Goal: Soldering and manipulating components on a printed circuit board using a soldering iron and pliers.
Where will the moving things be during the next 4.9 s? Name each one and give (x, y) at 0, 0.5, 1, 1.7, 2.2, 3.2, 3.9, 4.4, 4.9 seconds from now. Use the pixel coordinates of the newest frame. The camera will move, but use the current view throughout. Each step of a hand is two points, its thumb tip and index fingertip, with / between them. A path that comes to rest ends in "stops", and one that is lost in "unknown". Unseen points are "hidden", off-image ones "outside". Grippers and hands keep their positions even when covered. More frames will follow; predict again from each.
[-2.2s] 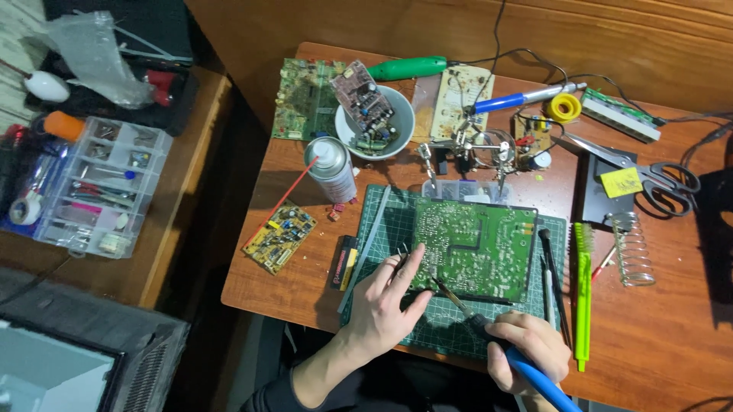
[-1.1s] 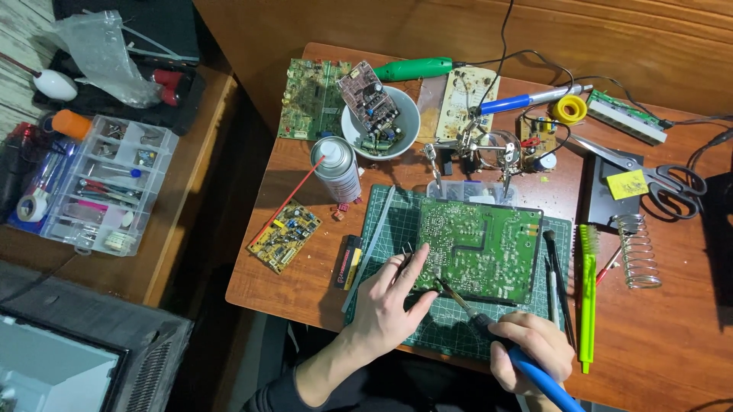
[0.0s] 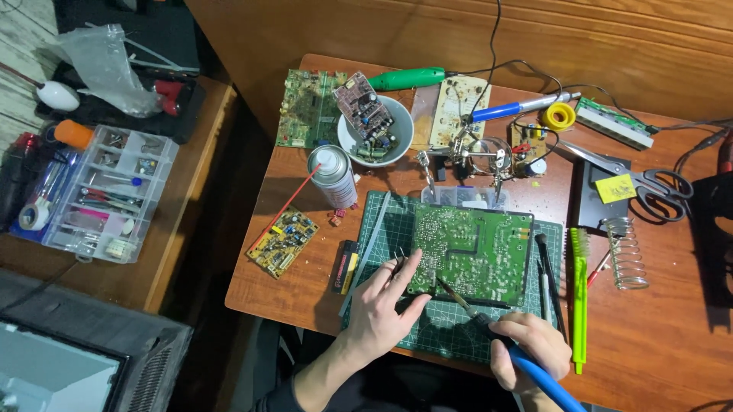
blue-handled soldering iron: (508, 347) (502, 345) (502, 345) (509, 347) (511, 346) (495, 345) stops
black tweezers: (399, 263) (402, 264) (404, 262) (388, 261) (384, 260) (391, 258) (392, 264) stops
left hand: (429, 295)/(416, 253) (431, 297)/(418, 254) (433, 297)/(421, 252) (426, 295)/(401, 246) (425, 293)/(396, 242) (423, 295)/(404, 244) (425, 293)/(407, 246) stops
right hand: (496, 338)/(492, 329) (490, 339)/(485, 327) (488, 337)/(484, 328) (495, 338)/(490, 328) (498, 336)/(492, 328) (483, 338)/(479, 329) (485, 336)/(480, 327) (485, 341)/(482, 330) (481, 340)/(476, 331)

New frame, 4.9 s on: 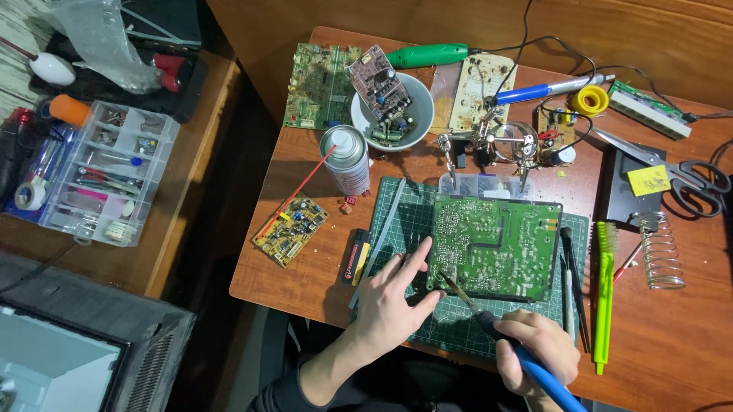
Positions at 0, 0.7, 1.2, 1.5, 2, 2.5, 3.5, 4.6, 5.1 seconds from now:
blue-handled soldering iron: (513, 346) (517, 347) (515, 348) (513, 350) (511, 351) (512, 351) (513, 349) (594, 362) (618, 369)
black tweezers: (408, 255) (408, 255) (409, 254) (409, 255) (409, 255) (409, 255) (410, 255) hidden (490, 315)
left hand: (438, 289)/(426, 239) (437, 288)/(427, 239) (440, 288)/(427, 239) (441, 288)/(428, 240) (440, 288)/(428, 239) (439, 288)/(428, 239) (440, 288)/(429, 239) (438, 287)/(419, 240) (491, 322)/(494, 307)
right hand: (502, 339)/(496, 328) (507, 343)/(500, 330) (504, 340)/(497, 329) (501, 341)/(494, 334) (499, 344)/(493, 335) (500, 343)/(492, 332) (500, 340)/(493, 329) (596, 361)/(586, 336) (617, 358)/(599, 335)

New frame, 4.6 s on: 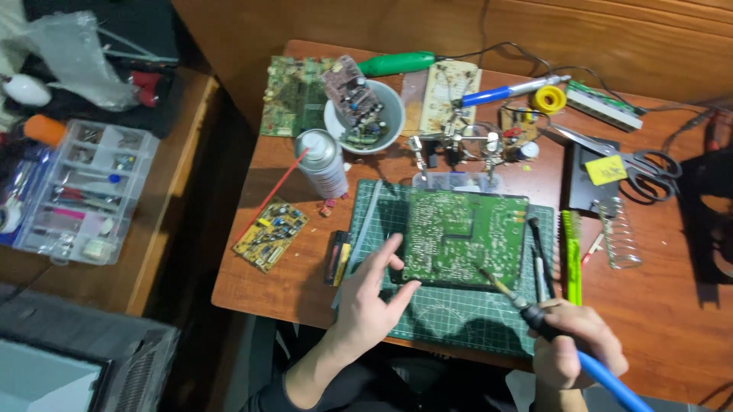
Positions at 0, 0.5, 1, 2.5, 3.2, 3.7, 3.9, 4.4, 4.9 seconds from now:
blue-handled soldering iron: (562, 341) (584, 345) (580, 349) (526, 326) (507, 321) (502, 322) stops
black tweezers: hidden (466, 305) (462, 310) (376, 277) stops
left hand: (416, 282)/(393, 236) (467, 312)/(469, 298) (470, 314)/(466, 306) (379, 278)/(389, 267) stops
right hand: (564, 340)/(555, 318) (581, 335)/(566, 315) (574, 339)/(559, 321) (522, 320)/(508, 304) (504, 310)/(493, 300) (498, 312)/(487, 306) stops

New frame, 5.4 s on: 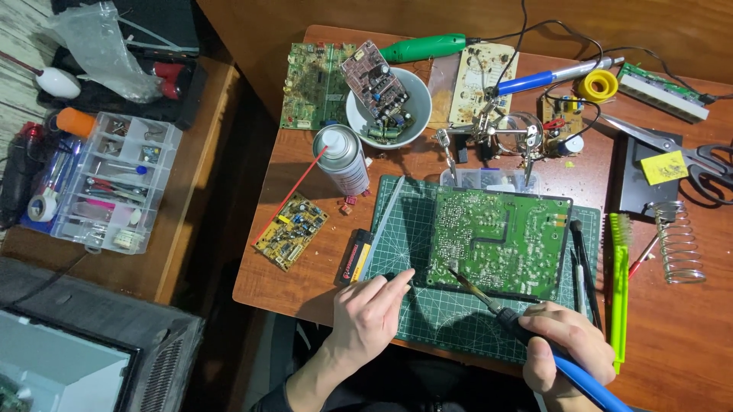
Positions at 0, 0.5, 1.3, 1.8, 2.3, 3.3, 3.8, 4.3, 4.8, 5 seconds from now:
blue-handled soldering iron: (539, 343) (541, 344) (541, 346) (530, 345) (522, 348) (522, 349) (528, 347) stops
black tweezers: (397, 278) (398, 282) (410, 292) (418, 296) (426, 301) stops
left hand: (404, 284)/(411, 270) (404, 285)/(410, 272) (411, 295)/(419, 280) (422, 303)/(429, 293) stops
right hand: (537, 335)/(524, 321) (540, 336)/(526, 322) (537, 335)/(526, 329) (522, 348)/(511, 333) (517, 348)/(503, 335) (517, 353)/(498, 334) (522, 352)/(504, 334) (518, 342)/(503, 333) (521, 344)/(504, 335) (525, 339)/(506, 330)

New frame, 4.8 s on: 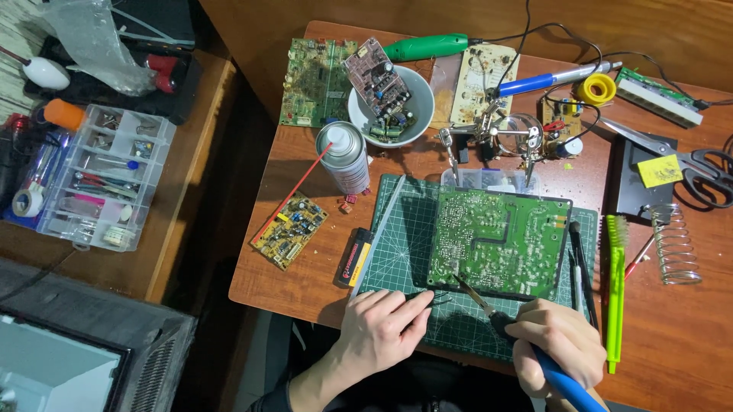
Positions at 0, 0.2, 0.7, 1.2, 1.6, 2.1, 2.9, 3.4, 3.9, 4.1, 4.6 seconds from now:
right hand: (522, 345)/(504, 335) (526, 339)/(506, 330) (522, 337)/(498, 333) (506, 345)/(492, 328) (524, 342)/(504, 331) (527, 347)/(511, 337) (511, 341)/(498, 335) (519, 344)/(502, 336) (521, 346)/(504, 338) (521, 350)/(502, 338) (517, 337)/(499, 334)

